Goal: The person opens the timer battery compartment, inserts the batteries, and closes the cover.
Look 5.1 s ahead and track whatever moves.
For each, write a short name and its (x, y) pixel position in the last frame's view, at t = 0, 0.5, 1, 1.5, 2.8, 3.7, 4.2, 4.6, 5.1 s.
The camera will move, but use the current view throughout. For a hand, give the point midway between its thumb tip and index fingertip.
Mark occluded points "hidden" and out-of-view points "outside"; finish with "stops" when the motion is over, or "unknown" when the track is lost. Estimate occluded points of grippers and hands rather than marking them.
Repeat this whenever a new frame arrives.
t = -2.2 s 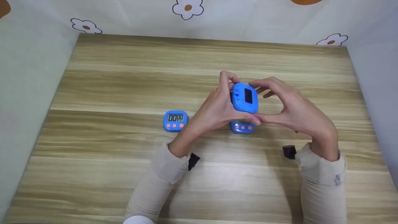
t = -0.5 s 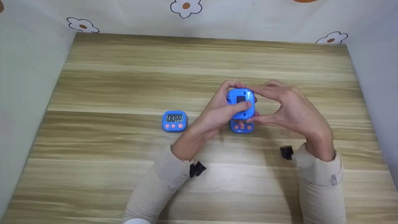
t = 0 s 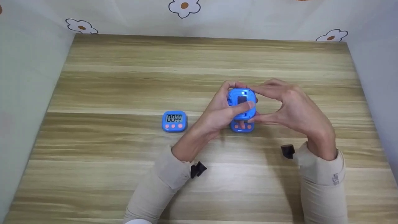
blue digital timer: (242, 103) (244, 104) (240, 101) (243, 99) (248, 102) (251, 106) (248, 104) (247, 103) (247, 101)
blue battery cover: (252, 103) (255, 104) (253, 101) (258, 99) (270, 119) stops
black AAA battery: hidden hidden hidden (296, 127) (297, 123) (282, 114) (257, 107) (257, 104) (256, 102)
left hand: (247, 96) (248, 97) (244, 95) (248, 102) (252, 103) (254, 107) (250, 106) stops
right hand: (247, 106) (249, 107) (252, 105) (258, 103) (293, 126) (282, 120) (259, 114) (258, 106) (256, 105)

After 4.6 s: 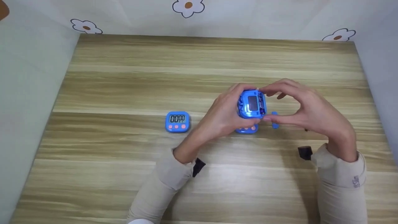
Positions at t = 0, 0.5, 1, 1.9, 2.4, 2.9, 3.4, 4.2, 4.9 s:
blue battery cover: (275, 120) (275, 120) (275, 120) (275, 120) (275, 120) (276, 120) (278, 119) (270, 113) (268, 109)
black AAA battery: (262, 105) (261, 103) (263, 100) (261, 97) (262, 100) (263, 101) (263, 104) hidden hidden
left hand: (256, 106) (253, 105) (255, 104) (254, 101) (256, 104) (257, 105) (256, 107) (259, 113) (258, 110)
right hand: (263, 107) (261, 106) (263, 103) (276, 108) (274, 122) (273, 123) (276, 122) (268, 117) (267, 112)

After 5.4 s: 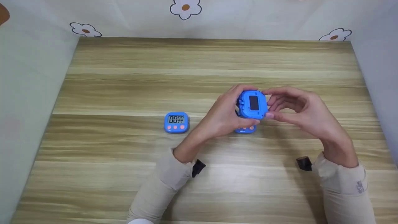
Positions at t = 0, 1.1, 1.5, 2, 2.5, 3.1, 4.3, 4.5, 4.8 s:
right hand: (267, 107) (272, 101) (272, 104) (270, 106) (267, 109) (271, 109) (258, 112) (263, 107) (263, 107)

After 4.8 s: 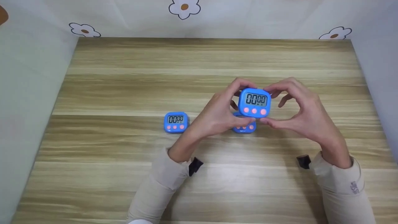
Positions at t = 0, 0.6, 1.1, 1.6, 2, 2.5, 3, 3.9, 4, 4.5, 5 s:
blue digital timer: (254, 103) (224, 116) (204, 126) (214, 127) stops
blue digital timer: (245, 124) (245, 124) (245, 124) (245, 124) (247, 124) (256, 121) (261, 113) (263, 106) (265, 105) stops
blue battery cover: hidden hidden hidden hidden hidden hidden hidden (257, 112) (257, 111) (266, 106) (270, 106)
left hand: (254, 105) (226, 114) (212, 123) (228, 121) (238, 123) (246, 120) (251, 114) (260, 106) stops
right hand: (263, 107) (232, 116) (219, 124) (238, 124) (247, 127) (255, 123) (261, 114) (266, 108) (267, 107) (261, 104) (265, 107)

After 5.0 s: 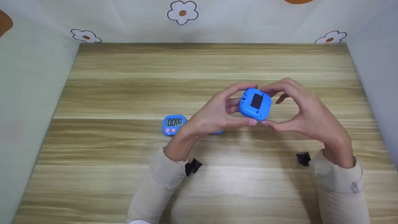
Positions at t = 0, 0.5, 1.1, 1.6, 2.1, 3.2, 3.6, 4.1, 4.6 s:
blue digital timer: (256, 104) (255, 101) (254, 105) (245, 111) (246, 111) (254, 106) (259, 111) (256, 110) (251, 107)
blue battery cover: (266, 108) (266, 102) (265, 105) (254, 111) (257, 111) (267, 107) (272, 112) (272, 110) (274, 113)
left hand: (254, 105) (253, 102) (254, 105) (250, 103) (252, 103) (256, 109) (260, 115) (258, 113) (255, 110)
right hand: (261, 109) (263, 106) (259, 109) (251, 114) (252, 115) (267, 110) (270, 116) (273, 115) (276, 116)

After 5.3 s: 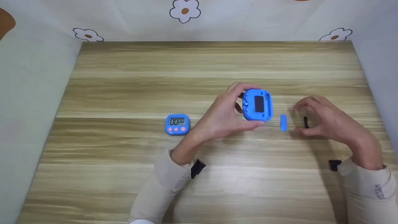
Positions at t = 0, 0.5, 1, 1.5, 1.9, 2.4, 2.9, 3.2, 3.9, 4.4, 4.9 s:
blue digital timer: (257, 105) (259, 107) (260, 108) (261, 109) (261, 108) (264, 111) (263, 109) (265, 111) stops
black AAA battery: (306, 123) (307, 123) (301, 115) (278, 108) (273, 110) (276, 111) (275, 106) (277, 108) (279, 110) stops
left hand: (259, 108) (260, 109) (261, 110) (263, 111) (262, 110) (265, 113) (264, 111) (266, 113) stops
right hand: (292, 124) (303, 128) (298, 119) (275, 113) (273, 113) (273, 113) (273, 111) (275, 110) (284, 120) (280, 125) (280, 125)

